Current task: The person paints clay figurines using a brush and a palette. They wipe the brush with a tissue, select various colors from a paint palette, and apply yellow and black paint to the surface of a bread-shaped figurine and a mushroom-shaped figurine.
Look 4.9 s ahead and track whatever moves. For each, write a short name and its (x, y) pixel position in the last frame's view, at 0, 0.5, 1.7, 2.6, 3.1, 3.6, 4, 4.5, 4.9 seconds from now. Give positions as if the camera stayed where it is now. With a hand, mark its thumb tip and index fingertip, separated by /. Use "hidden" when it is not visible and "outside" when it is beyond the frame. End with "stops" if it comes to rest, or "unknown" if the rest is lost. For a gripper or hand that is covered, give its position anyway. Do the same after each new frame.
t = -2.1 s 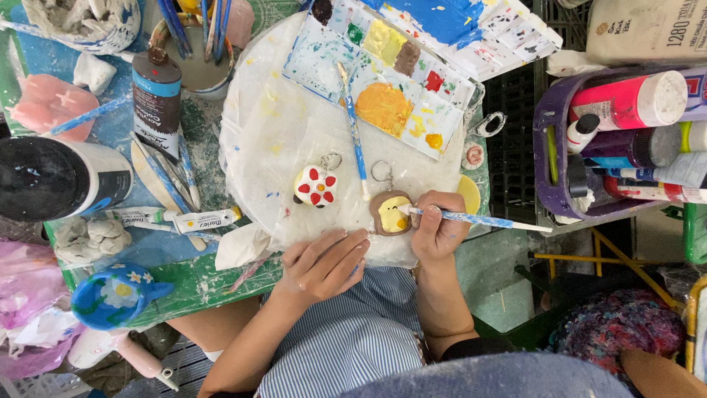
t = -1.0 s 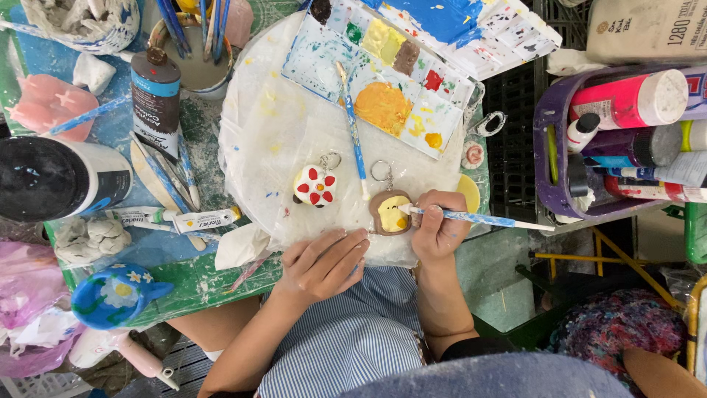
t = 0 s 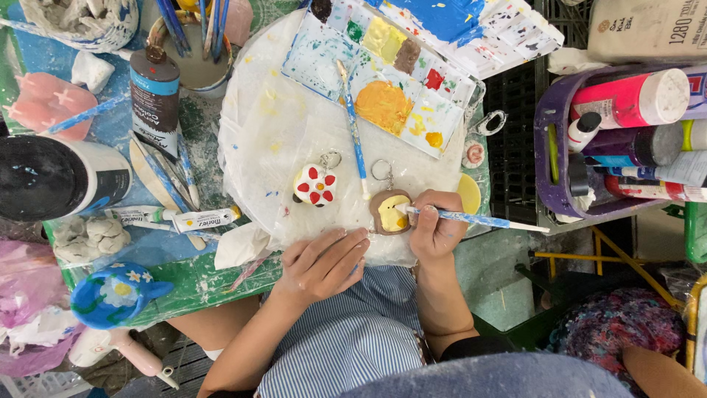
blue and white paintbrush: (473, 219) (484, 214) (475, 218) (488, 211) (471, 213) stops
right hand: (429, 209)/(427, 203) (441, 205)/(435, 202) (430, 207)/(428, 202) (448, 205)/(442, 201) (426, 205)/(425, 201) stops

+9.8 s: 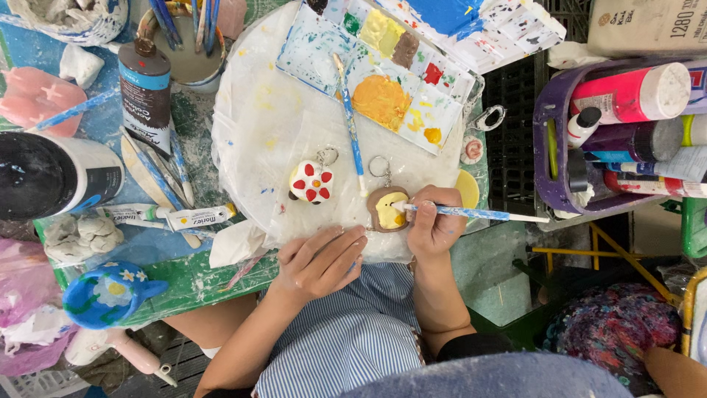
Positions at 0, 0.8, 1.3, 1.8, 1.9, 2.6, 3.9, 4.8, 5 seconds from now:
blue and white paintbrush: (472, 212) (475, 212) (474, 210) (474, 210) (472, 209) (518, 220) (441, 181) (437, 187) (436, 188)
round white plastic-covered turntable: (335, 134) (335, 134) (335, 134) (335, 134) (335, 134) (339, 130) (335, 112) stops
left hand: (356, 247)/(360, 239) (355, 247)/(359, 239) (354, 246)/(358, 239) (353, 246)/(357, 238) (352, 247)/(357, 238) (334, 238)/(331, 226) (333, 256)/(330, 239) unknown
right hand: (427, 203)/(426, 200) (430, 201)/(428, 198) (429, 199)/(427, 198) (430, 200)/(427, 198) (430, 198)/(426, 198) (497, 202)/(494, 201) (396, 187)/(395, 187) (391, 187)/(389, 188) (391, 187)/(389, 188)

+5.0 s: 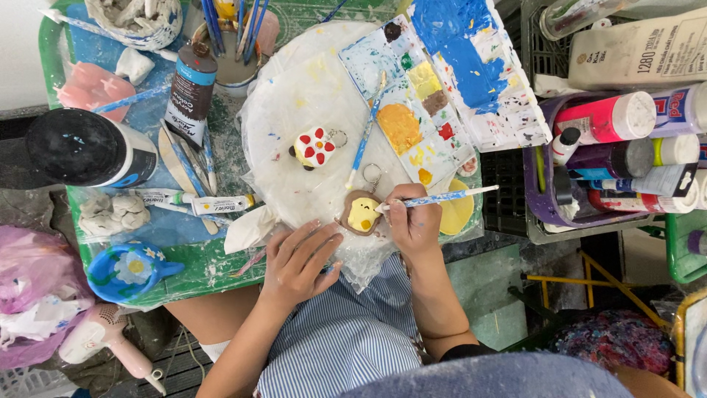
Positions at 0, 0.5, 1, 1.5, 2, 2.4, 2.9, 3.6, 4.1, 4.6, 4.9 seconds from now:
blue and white paintbrush: (436, 199) (436, 199) (438, 199) (436, 200) (437, 199) (436, 200) (437, 199) (573, 299) (650, 318) (614, 299) (598, 272)
round white plastic-covered turntable: (347, 133) (347, 133) (347, 133) (347, 133) (347, 133) (347, 133) (347, 133) (347, 133) (347, 133) (347, 133) (363, 134)
right hand: (396, 196)/(394, 198) (394, 197)/(393, 198) (398, 196)/(395, 199) (394, 197)/(392, 199) (396, 198)/(394, 199) (393, 198)/(393, 199) (396, 198)/(394, 200) (591, 271)/(589, 250) (668, 318)/(651, 311) (629, 295)/(627, 297) (612, 271)/(603, 275)

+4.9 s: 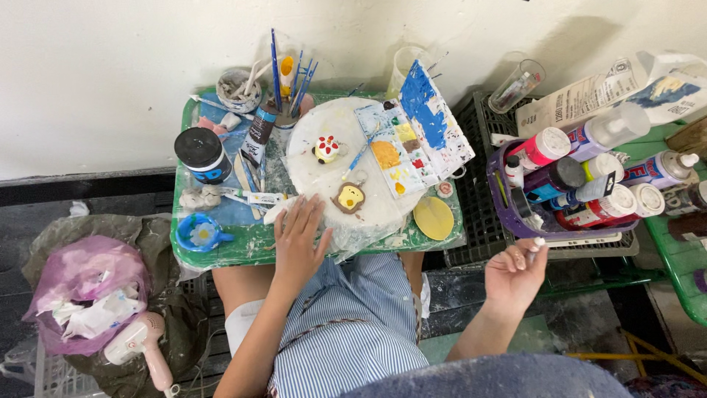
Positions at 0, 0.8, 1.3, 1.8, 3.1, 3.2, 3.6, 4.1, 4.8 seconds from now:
blue and white paintbrush: (535, 248) (489, 228) (441, 165) (439, 170) (457, 187) (463, 202) (464, 216) (442, 240) (300, 235)
crumpled white tissue: (279, 210) (279, 210) (279, 210) hidden hidden hidden (290, 220) (251, 226) (294, 274)
left hand: (327, 231)/(320, 205) (341, 239)/(342, 219) (311, 222)/(299, 197) (318, 219)/(308, 194) (313, 222)/(300, 195) (306, 222)/(292, 195) (280, 227)/(273, 218) (234, 231)/(223, 236) (300, 257)/(297, 248)
right hand: (547, 247)/(536, 247) (507, 222)/(493, 228) (422, 164)/(417, 169) (420, 169)/(415, 173) (434, 176)/(429, 177) (441, 187)/(438, 185) (447, 209)/(440, 210) (427, 218)/(424, 208) (303, 251)/(291, 213)

